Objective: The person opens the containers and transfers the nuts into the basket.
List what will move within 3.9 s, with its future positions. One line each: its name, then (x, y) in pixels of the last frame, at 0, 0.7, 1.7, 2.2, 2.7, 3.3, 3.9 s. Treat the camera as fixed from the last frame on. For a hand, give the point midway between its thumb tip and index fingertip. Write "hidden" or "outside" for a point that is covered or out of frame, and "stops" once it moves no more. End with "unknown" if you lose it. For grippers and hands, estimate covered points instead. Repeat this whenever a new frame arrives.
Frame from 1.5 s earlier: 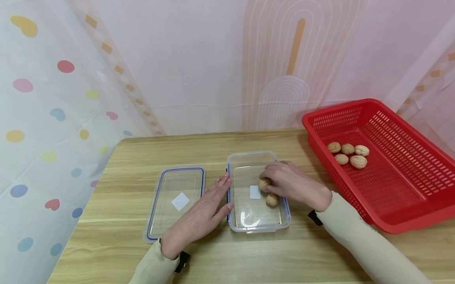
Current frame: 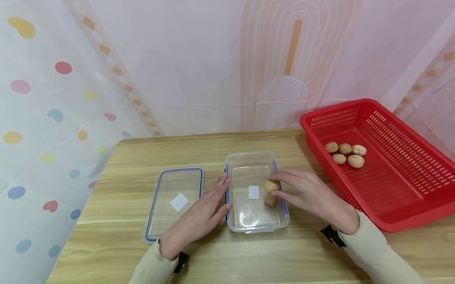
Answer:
light brown walnut: (272, 186) (287, 189) (331, 182) (348, 174) (364, 165) (366, 159) hidden
right hand: (260, 186) (273, 189) (317, 185) (337, 176) (349, 167) (355, 160) unknown

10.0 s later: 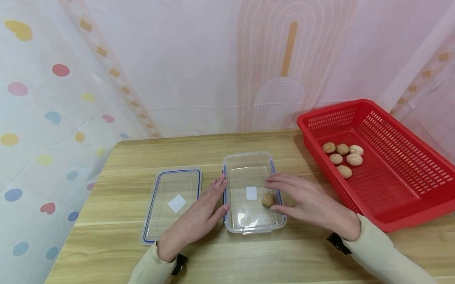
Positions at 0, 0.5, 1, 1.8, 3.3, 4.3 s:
light brown walnut: (269, 200) (269, 200) (269, 200) (267, 200) (263, 197) (284, 193)
right hand: (258, 198) (252, 198) (253, 197) (256, 203) (249, 198) (270, 195)

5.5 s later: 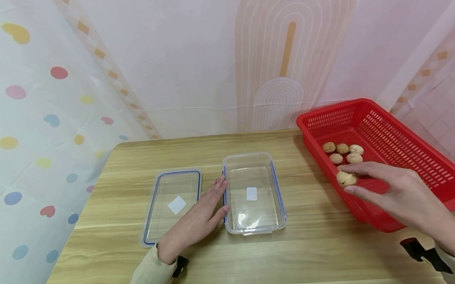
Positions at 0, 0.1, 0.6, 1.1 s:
light brown walnut: (347, 179) (350, 177) (370, 158) hidden
right hand: (334, 184) (337, 181) (357, 160) unknown

